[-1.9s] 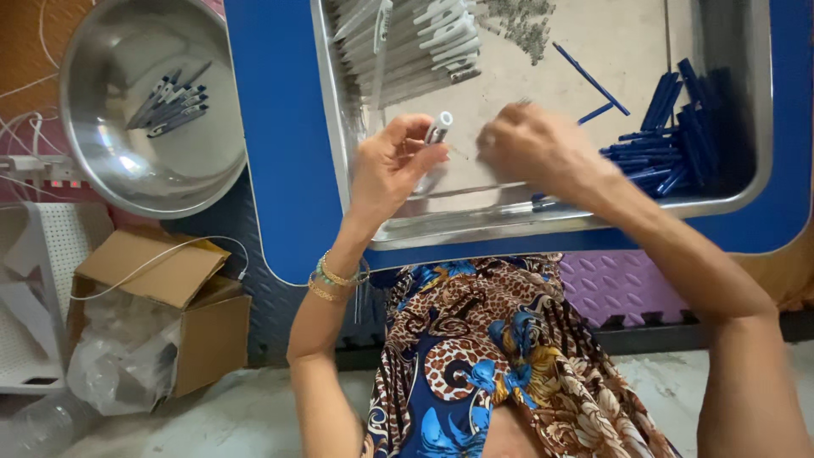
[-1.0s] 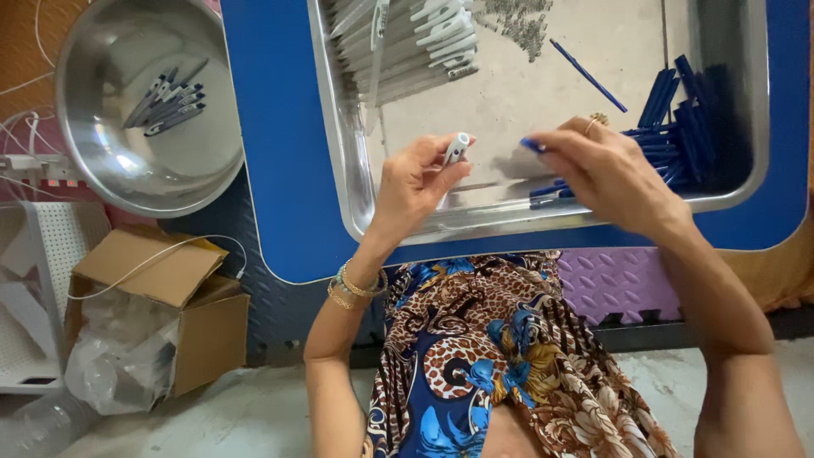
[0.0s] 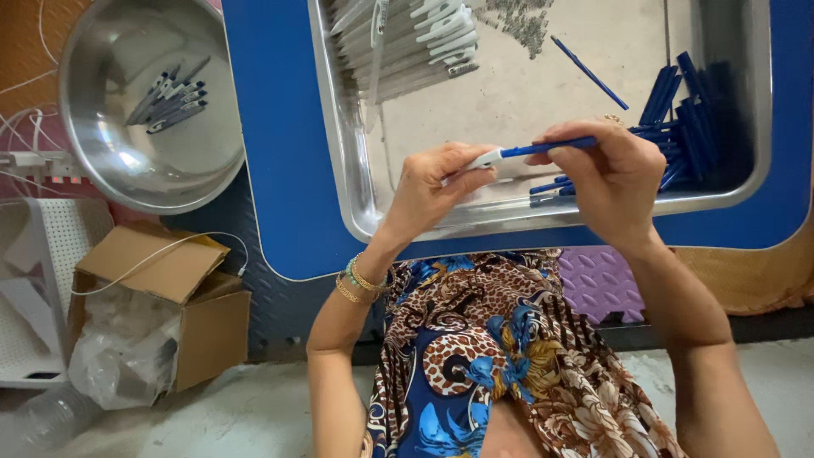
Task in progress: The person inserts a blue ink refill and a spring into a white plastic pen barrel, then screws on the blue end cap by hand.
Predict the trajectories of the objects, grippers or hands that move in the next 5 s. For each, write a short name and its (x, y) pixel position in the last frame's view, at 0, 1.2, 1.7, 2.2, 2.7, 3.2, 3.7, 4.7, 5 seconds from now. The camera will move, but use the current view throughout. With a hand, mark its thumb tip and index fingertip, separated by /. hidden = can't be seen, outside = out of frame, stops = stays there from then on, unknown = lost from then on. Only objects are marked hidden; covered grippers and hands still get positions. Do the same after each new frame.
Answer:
white and clear pen barrel: (463, 169) (465, 170) (460, 172) (462, 171) (471, 170) (474, 168) (484, 164) stops
blue tubular end cap: (548, 146) (533, 149) (549, 145) (534, 152) (523, 150) (503, 158) (506, 157) (502, 149) (504, 156)
right hand: (547, 143)/(546, 137) (542, 139)/(544, 131) (561, 135)/(564, 125) (549, 148)/(544, 131) (531, 145)/(550, 123) (524, 150)/(527, 148) (539, 136)/(547, 146) (540, 148)/(535, 133) (545, 137)/(542, 134)

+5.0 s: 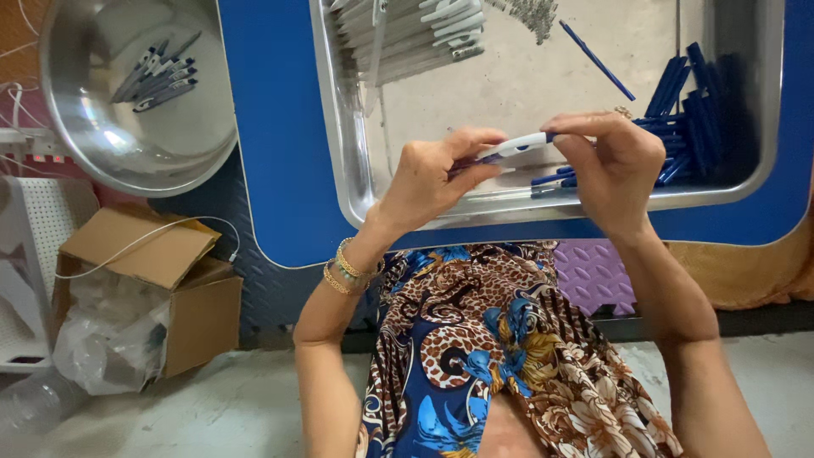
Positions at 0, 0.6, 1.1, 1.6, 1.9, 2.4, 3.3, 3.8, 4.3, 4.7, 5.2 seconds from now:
white and clear pen barrel: (488, 154) (495, 153) (498, 149) (486, 142) (472, 137) (485, 159) (497, 163) (495, 160) (486, 161) (487, 161) (413, 224)
blue tubular end cap: (514, 146) (521, 147) (526, 137) (514, 121) (498, 113) (509, 139) (519, 150) (571, 127) (571, 121) (571, 127) (462, 189)
left hand: (497, 170)/(503, 137) (506, 166)/(510, 141) (505, 161)/(513, 127) (490, 149)/(506, 136) (478, 134)/(497, 136) (487, 134)/(506, 166) (499, 145)/(509, 186) (498, 156)/(501, 185) (492, 160)/(508, 169) (493, 162)/(511, 155) (417, 223)/(435, 214)
right hand: (555, 128)/(552, 125) (566, 129)/(559, 135) (573, 141)/(562, 113) (555, 142)/(566, 86) (623, 109)/(618, 85) (551, 133)/(542, 109) (556, 118)/(558, 129) (624, 81)/(610, 99) (620, 90)/(621, 105) (613, 99)/(616, 124) (478, 170)/(471, 165)

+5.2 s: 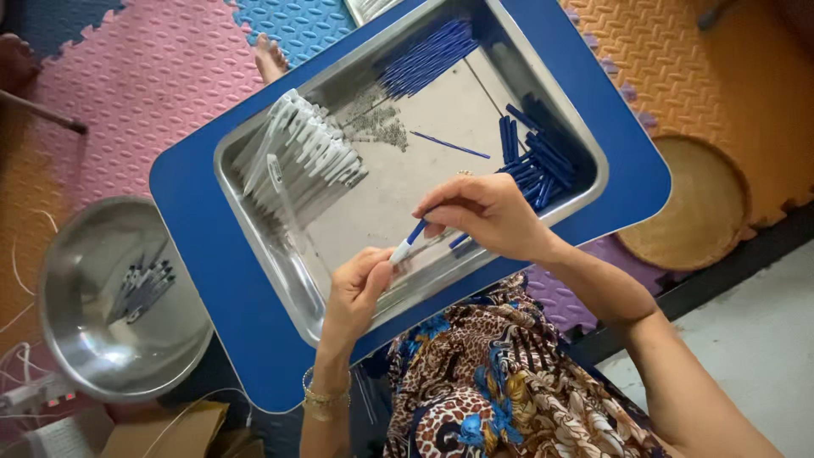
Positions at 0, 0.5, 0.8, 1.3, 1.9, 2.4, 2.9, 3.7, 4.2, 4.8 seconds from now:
white and clear pen barrel: (385, 266) (436, 212) (440, 209) (446, 207) (442, 207) (443, 209) (448, 206) (451, 203) (438, 203) (442, 209)
blue tubular end cap: (417, 230) (487, 179) (493, 177) (501, 181) (482, 187) (462, 198) (470, 190) (473, 189) (524, 160) (509, 171)
left hand: (388, 265)/(405, 253) (440, 210)/(455, 200) (441, 203)/(456, 208) (446, 208)/(464, 216) (443, 207)/(458, 202) (451, 212)/(460, 198) (444, 225)/(453, 202) (451, 220)/(457, 191) (436, 218)/(447, 190) (442, 223)/(453, 195)
right hand: (430, 212)/(422, 208) (492, 159)/(510, 152) (503, 155)/(519, 149) (511, 165)/(536, 155) (483, 179)/(501, 168) (489, 174)/(489, 169) (499, 168)/(500, 166) (503, 159)/(504, 161) (563, 129)/(561, 130) (528, 147)/(537, 148)

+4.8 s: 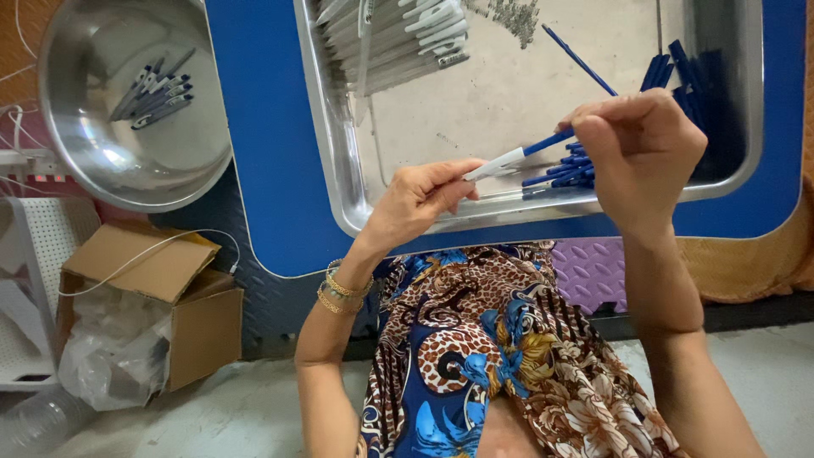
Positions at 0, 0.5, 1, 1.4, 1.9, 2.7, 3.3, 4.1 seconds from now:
white and clear pen barrel: (471, 176) (471, 179) (471, 179) (475, 179) (475, 182) (477, 174) (472, 172) (161, 125)
blue tubular end cap: (556, 137) (538, 151) (537, 150) (547, 147) (530, 156) (500, 165) (492, 163) (164, 113)
left hand: (470, 190)/(485, 161) (471, 192)/(490, 168) (471, 192)/(491, 167) (475, 193)/(494, 167) (476, 196)/(499, 168) (478, 188)/(495, 161) (476, 166)/(495, 153) (170, 129)/(145, 112)
right hand: (582, 112)/(592, 114) (568, 127)/(586, 123) (563, 122)/(575, 121) (578, 110)/(595, 123) (578, 128)/(557, 129) (530, 146)/(535, 144) (534, 160)/(523, 138) (595, 87)/(606, 65)

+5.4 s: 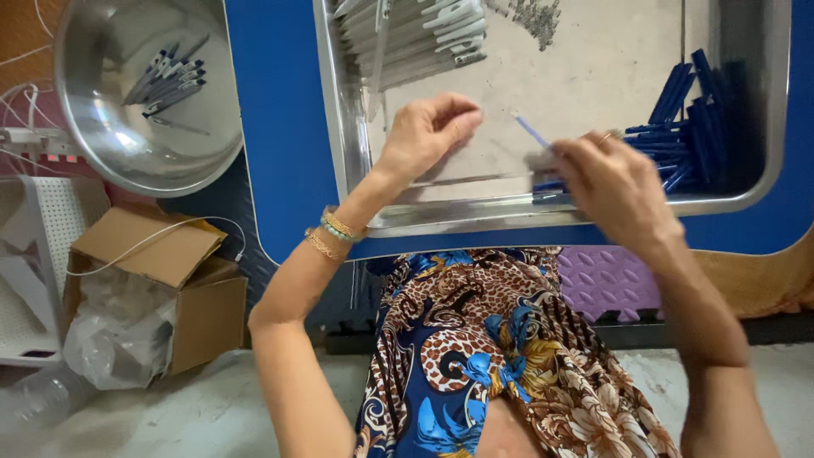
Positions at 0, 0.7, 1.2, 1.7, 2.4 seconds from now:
thin blue ink refill: (543, 141) (514, 162) (509, 166) (502, 165) (487, 159)
small metal spring: hidden (487, 96) (484, 98) (481, 100) (463, 99)
left hand: (477, 124)/(479, 118) (480, 118)/(484, 108) (480, 122)/(483, 112) (478, 124)/(482, 114) (463, 119)/(465, 110)
right hand: (560, 164)/(557, 149) (521, 178)/(515, 168) (515, 181)/(506, 172) (510, 181)/(502, 171) (497, 178)/(484, 170)

